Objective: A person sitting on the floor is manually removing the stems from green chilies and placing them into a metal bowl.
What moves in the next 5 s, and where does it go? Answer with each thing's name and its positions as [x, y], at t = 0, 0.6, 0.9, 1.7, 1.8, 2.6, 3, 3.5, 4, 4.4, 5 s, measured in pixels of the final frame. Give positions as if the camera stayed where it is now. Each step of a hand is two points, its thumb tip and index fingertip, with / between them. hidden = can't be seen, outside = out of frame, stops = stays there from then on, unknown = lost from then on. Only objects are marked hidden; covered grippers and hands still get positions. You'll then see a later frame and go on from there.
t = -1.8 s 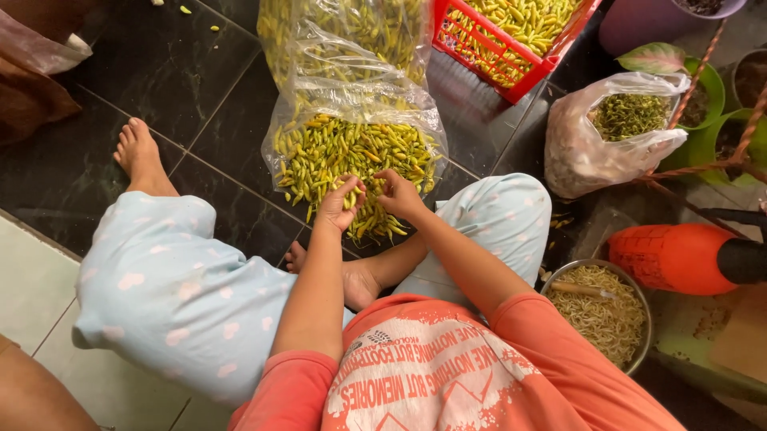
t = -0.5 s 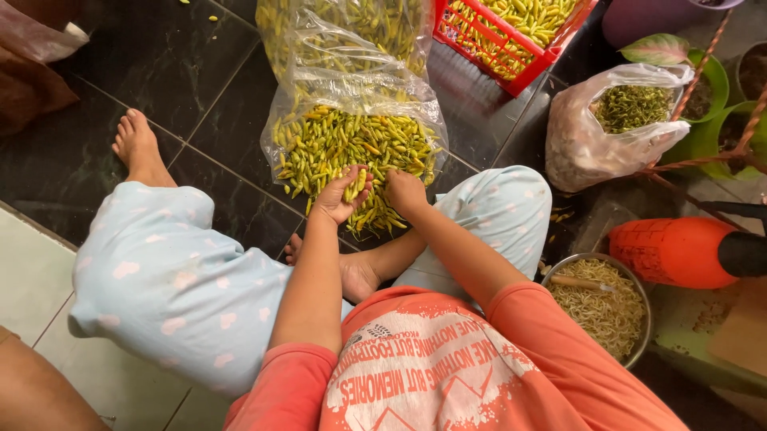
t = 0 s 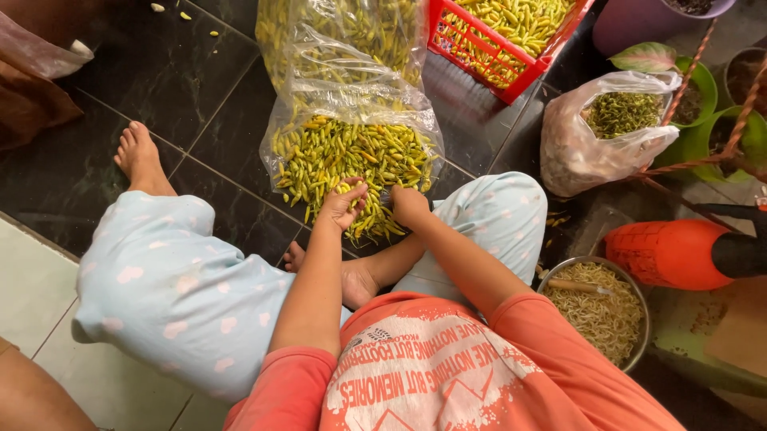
handful of yellow-green chilies: [349, 194] [365, 191] [365, 195] hidden hidden hidden hidden hidden hidden hidden hidden
left hand: [365, 185]/[359, 178] [385, 188]/[378, 180] [384, 188]/[381, 182] outside [451, 9]/[455, 18] [357, 170]/[360, 181] [379, 185]/[378, 181] [385, 197]/[382, 193] [388, 201]/[388, 191] [389, 192]/[386, 188] [354, 173]/[362, 173]
right hand: [393, 216]/[398, 202] [381, 174]/[390, 183] [386, 172]/[388, 180] [431, 155]/[425, 156] [423, 150]/[416, 150] [374, 176]/[372, 178] [379, 179]/[380, 172] [387, 182]/[396, 186] [390, 211]/[395, 210] [391, 182]/[391, 181] [372, 224]/[380, 213]

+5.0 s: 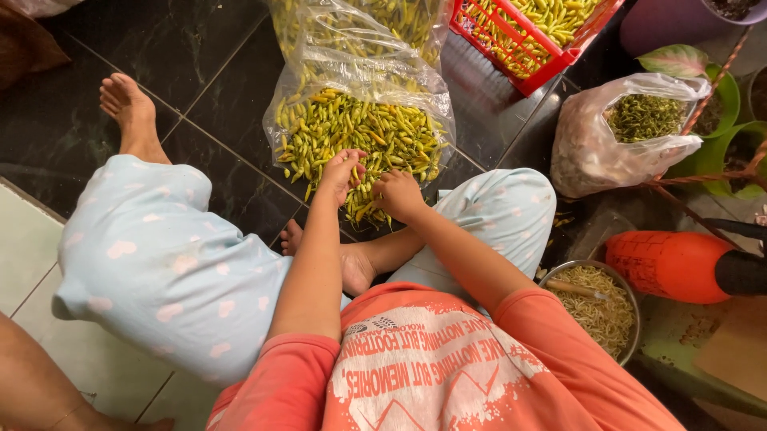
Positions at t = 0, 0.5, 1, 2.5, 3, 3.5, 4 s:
handful of yellow-green chilies: [356, 171] [365, 170] [372, 189] [372, 172] [361, 179] [355, 180] [361, 173]
left hand: [355, 152]/[363, 153] [380, 166]/[374, 164] [377, 174]/[379, 169] [384, 160]/[380, 158] [372, 162]/[376, 159] [364, 166]/[360, 160] [373, 161]/[370, 161]
right hand: [370, 206]/[378, 195] [380, 171]/[386, 169] [395, 158]/[393, 158] [386, 166]/[393, 156] [389, 177]/[383, 171] [389, 181]/[386, 166] [379, 167]/[378, 163]

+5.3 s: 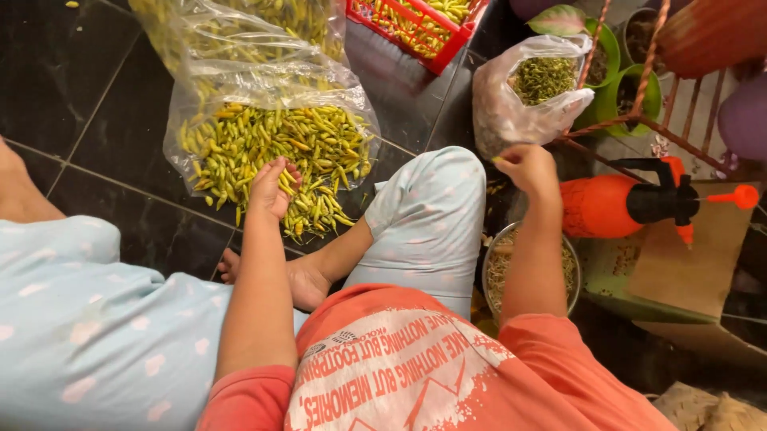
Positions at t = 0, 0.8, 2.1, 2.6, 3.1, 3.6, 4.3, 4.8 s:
left hand: [281, 156]/[282, 161] [285, 161]/[279, 164] [307, 162]/[307, 174] [293, 162]/[299, 164] [306, 165]/[300, 165] [294, 156]/[295, 163] [304, 170]/[304, 161] [305, 170]/[303, 167]
right hand: [498, 166]/[502, 159] [309, 175]/[313, 170] [307, 168]/[306, 164] [327, 190]/[338, 179] [308, 173]/[309, 168] [304, 161]/[304, 166] [305, 168]/[306, 162] [307, 164]/[305, 153]

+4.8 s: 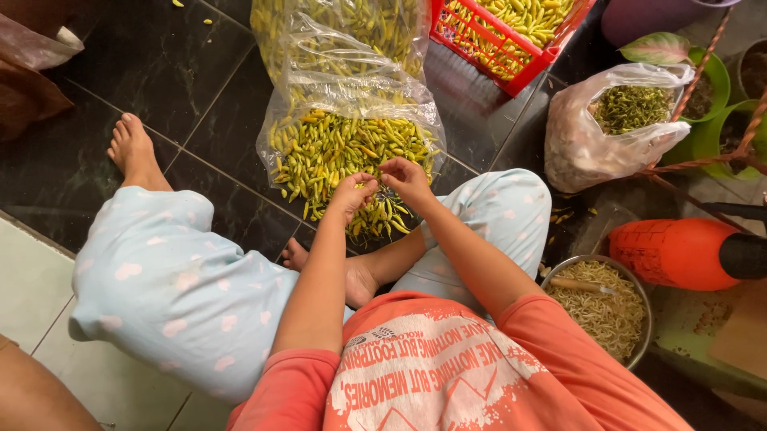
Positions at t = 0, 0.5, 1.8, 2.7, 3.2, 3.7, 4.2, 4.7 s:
handful of yellow-green chilies: [364, 189] [355, 190] [344, 184] [375, 181] [382, 163] hidden hidden hidden
left hand: [377, 182]/[375, 179] [367, 168]/[365, 170] [345, 163]/[343, 161] [380, 170]/[382, 179] [380, 159]/[382, 163] [407, 171]/[406, 158] [282, 163]/[286, 153] [294, 179]/[303, 173]
right hand: [380, 177]/[380, 167] [385, 172]/[387, 170] [374, 212]/[374, 209] [386, 168]/[391, 178] [405, 143]/[386, 147] [414, 146]/[396, 148] outside [347, 184]/[333, 177]

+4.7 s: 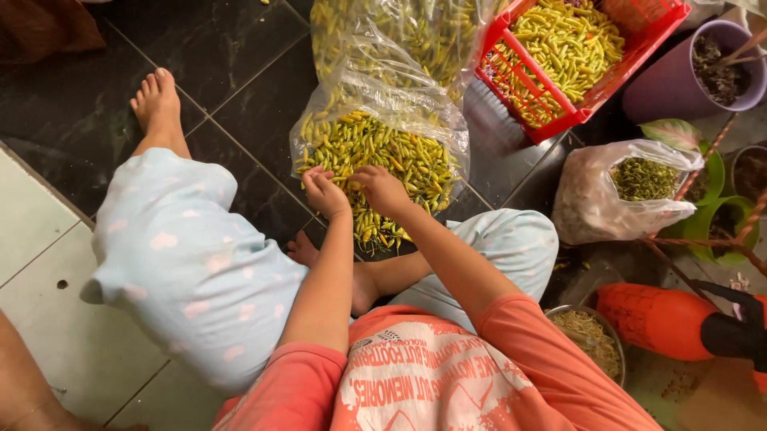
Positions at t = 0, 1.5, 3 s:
small bunch of green chilies: hidden [362, 185] [384, 184]
left hand: [312, 171]/[321, 167] [368, 173]/[365, 174] [389, 188]/[385, 181]
right hand: [362, 187]/[351, 177] [388, 193]/[390, 189] [389, 177]/[389, 178]

